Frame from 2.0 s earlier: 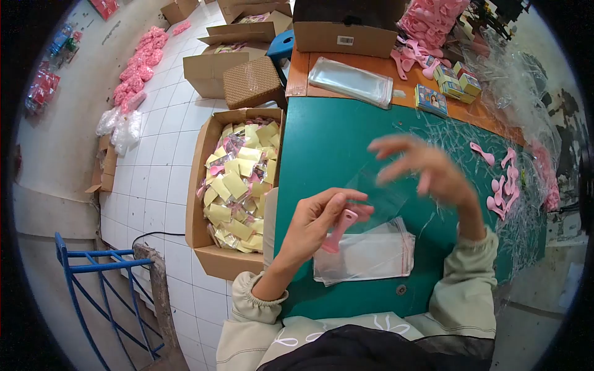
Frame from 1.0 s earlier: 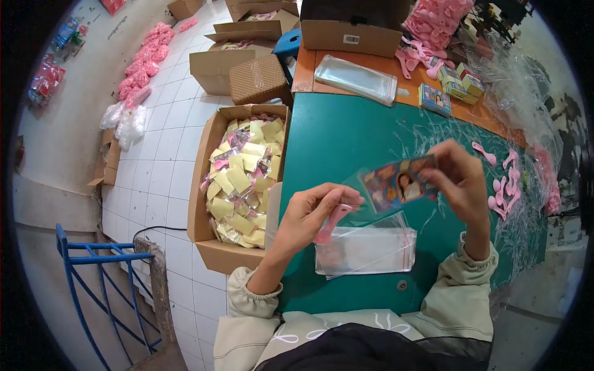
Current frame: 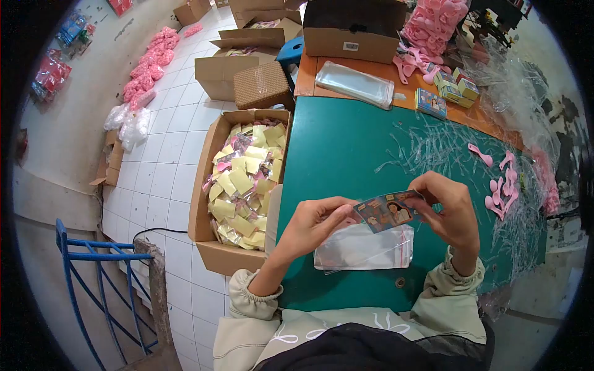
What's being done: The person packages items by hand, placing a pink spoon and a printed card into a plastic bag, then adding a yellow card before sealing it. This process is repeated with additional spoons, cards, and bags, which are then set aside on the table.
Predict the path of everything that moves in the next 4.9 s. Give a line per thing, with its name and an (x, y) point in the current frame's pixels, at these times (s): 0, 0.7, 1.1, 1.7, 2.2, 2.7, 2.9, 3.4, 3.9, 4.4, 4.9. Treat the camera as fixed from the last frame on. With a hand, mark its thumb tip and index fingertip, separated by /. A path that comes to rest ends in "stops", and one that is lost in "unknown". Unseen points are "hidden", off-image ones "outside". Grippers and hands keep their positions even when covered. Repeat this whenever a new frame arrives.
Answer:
pink plastic spoon: (342, 224) (365, 222) (357, 199) (363, 201) (351, 205) (352, 205) (351, 210) (347, 208) (348, 205) (347, 213) (348, 212)
clear plastic bag: (359, 218) (373, 211) (368, 188) (375, 191) (341, 191) stops
printed card with yellow back: (388, 211) (378, 206) (370, 182) (361, 185) (338, 178) stops
left hand: (349, 209)/(357, 209) (349, 218)/(346, 185) (330, 200)/(328, 177) (332, 198)/(329, 184) (329, 221)/(318, 191) (329, 238)/(320, 204) (330, 241)/(320, 205) (326, 224)/(310, 186) (323, 235)/(313, 203) (328, 222)/(316, 187) (327, 221)/(332, 205)
right hand: (408, 203)/(412, 193) (390, 209)/(405, 201) (388, 187)/(396, 188) (385, 185)/(387, 182) (358, 235)/(356, 218) (342, 248)/(345, 236) (344, 251)/(347, 242) (348, 259)/(350, 249) (336, 245)/(338, 235) (340, 249)/(339, 242) (443, 158)/(445, 158)

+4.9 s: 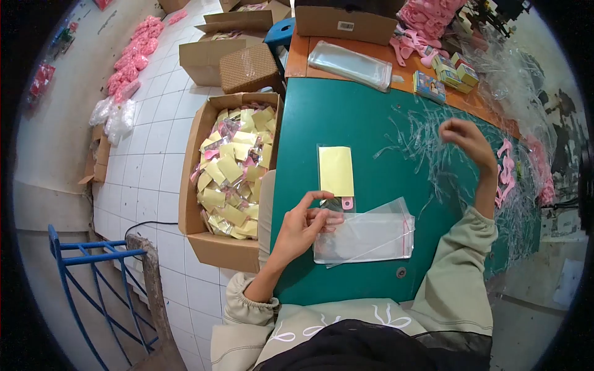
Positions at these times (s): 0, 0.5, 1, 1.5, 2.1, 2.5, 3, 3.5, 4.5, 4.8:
pink plastic spoon: (479, 141) (479, 141) (479, 141) (479, 141) (479, 141) (479, 141) (475, 135) (501, 129) (431, 200) (421, 211)
left hand: (326, 212)/(330, 195) (321, 216)/(331, 205) (325, 224)/(323, 217) (325, 220)/(320, 215) (324, 218)/(318, 210) (320, 219)/(313, 195) (197, 204)/(185, 191) (214, 199)/(205, 182) (380, 211)/(382, 202) (379, 210)/(386, 202)
right hand: (447, 146)/(449, 145) (351, 219)/(353, 207) (359, 217)/(362, 211) (356, 204)/(360, 204) (354, 202)/(357, 196) (368, 197)/(365, 180) (479, 136)/(480, 132) (501, 122)/(502, 120) (443, 181)/(444, 176) (432, 192)/(435, 185)

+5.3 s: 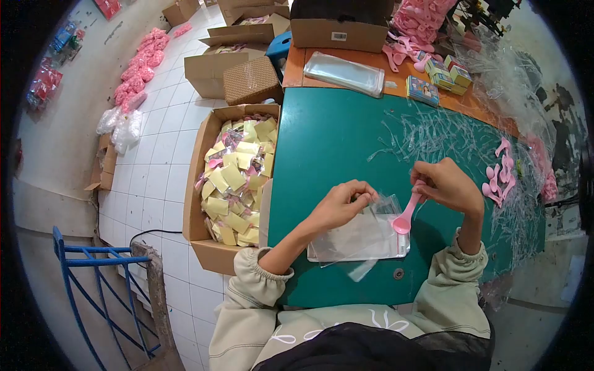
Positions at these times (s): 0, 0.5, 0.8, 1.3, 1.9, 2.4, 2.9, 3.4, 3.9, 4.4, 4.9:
pink plastic spoon: (408, 211) (413, 197) (413, 182) (414, 163) (387, 183) (328, 197) (311, 199) (301, 222) (316, 225) (321, 225) (323, 229)
clear plastic bag: (376, 227) (379, 191) (385, 182) (382, 188) (377, 189) (347, 170) (329, 176) (326, 187) (342, 196) (354, 195) (354, 202)
printed card with yellow back: (422, 89) (422, 89) (422, 89) (422, 89) (422, 89) (422, 89) (424, 90) (452, 73) (391, 174) (373, 202) (369, 207)
left hand: (369, 197)/(374, 198) (372, 195)/(368, 160) (371, 192)/(367, 163) (370, 189)/(370, 189) (371, 183)/(380, 180) (334, 157)/(354, 163) (314, 165)/(335, 172) (307, 177)/(329, 185) (335, 183)/(351, 186) (337, 189)/(348, 192) (344, 196)/(353, 198)
right hand: (415, 187)/(419, 184) (427, 175)/(430, 171) (434, 158)/(435, 156) (444, 141)/(444, 134) (409, 157)/(418, 150) (418, 94)/(410, 102) (433, 88)/(439, 87) (471, 87)/(471, 82) (427, 160)/(421, 149) (408, 176)/(399, 168) (399, 191)/(395, 179)

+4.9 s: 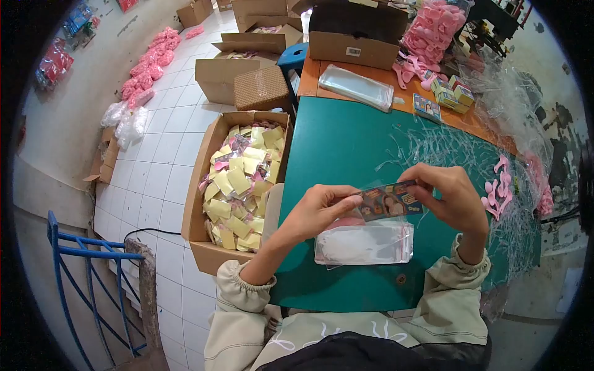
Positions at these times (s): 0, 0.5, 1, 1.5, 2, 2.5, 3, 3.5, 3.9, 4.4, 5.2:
pink plastic spoon: (343, 223) (351, 233) (343, 230) (356, 219) (352, 242) (352, 242) (351, 246) (353, 248) (352, 248) (354, 256) (356, 266)
clear plastic bag: (365, 206) (363, 224) (357, 227) (368, 221) (340, 226) (340, 227) (339, 228) (341, 233) (341, 232) (342, 237) (344, 239)
printed card with yellow back: (388, 201) (363, 221) (348, 221) (352, 212) (335, 213) (336, 215) (338, 215) (342, 217) (343, 217) (343, 223) (346, 232)
left hand: (359, 197)/(365, 201) (364, 212)/(360, 185) (328, 230)/(331, 203) (321, 225)/(311, 192) (314, 265)/(311, 238) (316, 270)/(312, 242) (329, 257)/(322, 231) (329, 263)/(336, 248) (327, 262)/(335, 251) (319, 266)/(329, 254) (333, 268)/(328, 263)
right hand: (411, 193)/(407, 181) (369, 219)/(368, 203) (373, 222)/(386, 225) (381, 224)/(384, 213) (344, 280)/(342, 268) (334, 280)/(336, 271) (361, 291)/(359, 281) (439, 283)/(433, 271) (464, 213)/(466, 202) (355, 266)/(356, 255) (360, 261)/(366, 257)

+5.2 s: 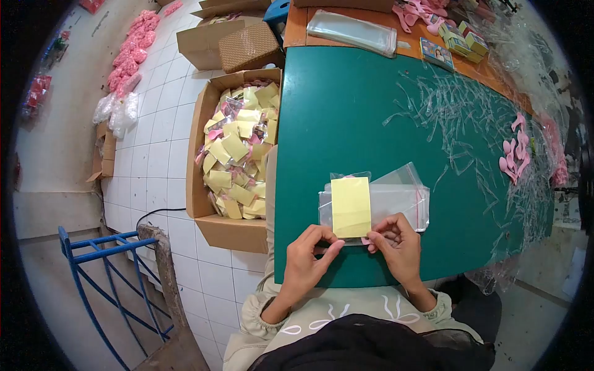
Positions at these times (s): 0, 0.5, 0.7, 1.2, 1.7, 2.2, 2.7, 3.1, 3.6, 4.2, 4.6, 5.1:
clear plastic bag: (351, 209) (350, 210) (349, 214) (207, 175) (226, 177) hidden hidden hidden hidden hidden hidden hidden
printed card with yellow back: (351, 207) (350, 208) (349, 213) (206, 173) (226, 176) hidden hidden hidden hidden hidden hidden hidden
pink plastic spoon: hidden hidden hidden (511, 162) (474, 115) (468, 115) (494, 120) (483, 112) (437, 162) (430, 161) (421, 145) (406, 154)
clear plastic bag: hidden hidden hidden (382, 199) (382, 199) (382, 199) (382, 199) (382, 199) (379, 203) (381, 191) (398, 175) (399, 152)
pink plastic spoon: hidden hidden hidden (508, 167) (469, 123) stops
pink plastic spoon: hidden hidden hidden (508, 149) (477, 119) stops
left hand: (339, 244)/(334, 238) (338, 243)/(334, 229) (338, 248)/(333, 219) (204, 198)/(191, 180) (221, 185)/(216, 176) (236, 193)/(234, 192) (220, 169)/(219, 163) (379, 179)/(372, 168) (388, 179)/(388, 171) (387, 160)/(378, 148) (391, 164)/(384, 143) (381, 151)/(390, 147)
right hand: (370, 234)/(377, 229) (369, 235)/(373, 220) (384, 233)/(385, 213) (514, 168)/(515, 155) (493, 141)/(488, 121) (489, 126)/(488, 116) (506, 122)/(505, 113) (501, 100)/(502, 94) (455, 138)/(457, 131) (446, 135)/(451, 131) (454, 116)/(458, 112) (431, 127)/(440, 123)

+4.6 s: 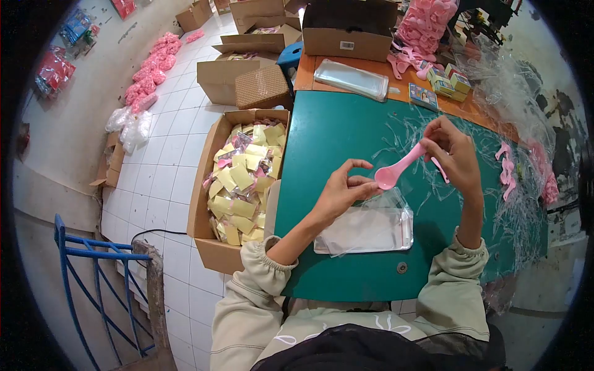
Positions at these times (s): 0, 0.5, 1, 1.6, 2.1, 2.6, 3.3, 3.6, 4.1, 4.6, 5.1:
pink plastic spoon: (399, 167) (386, 174) (345, 189) (340, 189) (349, 193) (366, 207) (371, 184) (374, 182) (372, 165) hidden hidden
clear plastic bag: (381, 193) (380, 172) (363, 157) (354, 159) (370, 168) (377, 197) (384, 175) (383, 172) (378, 158) (337, 179) (337, 179)
printed card with yellow back: (422, 96) (422, 96) (423, 96) (424, 96) (412, 132) (391, 194) (379, 168) (376, 165) (370, 155) (334, 170) (334, 170)
left hand: (375, 184)/(370, 169) (366, 172)/(375, 172) (338, 150)/(353, 154) (328, 152)/(345, 155) (347, 161)/(361, 164) (371, 186)/(374, 183) (349, 179)/(344, 148) (346, 174)/(336, 143) (336, 172)/(324, 148) (329, 201)/(324, 178) (333, 207)/(333, 186)
right hand: (423, 140)/(428, 136) (404, 148)/(411, 146) (423, 94)/(415, 102) (436, 93)/(441, 94) (432, 127)/(433, 121) (409, 190)/(413, 179) (404, 165)/(411, 159) (400, 161)/(409, 160) (391, 156)/(392, 149) (355, 219)/(352, 207) (350, 229)/(350, 221)

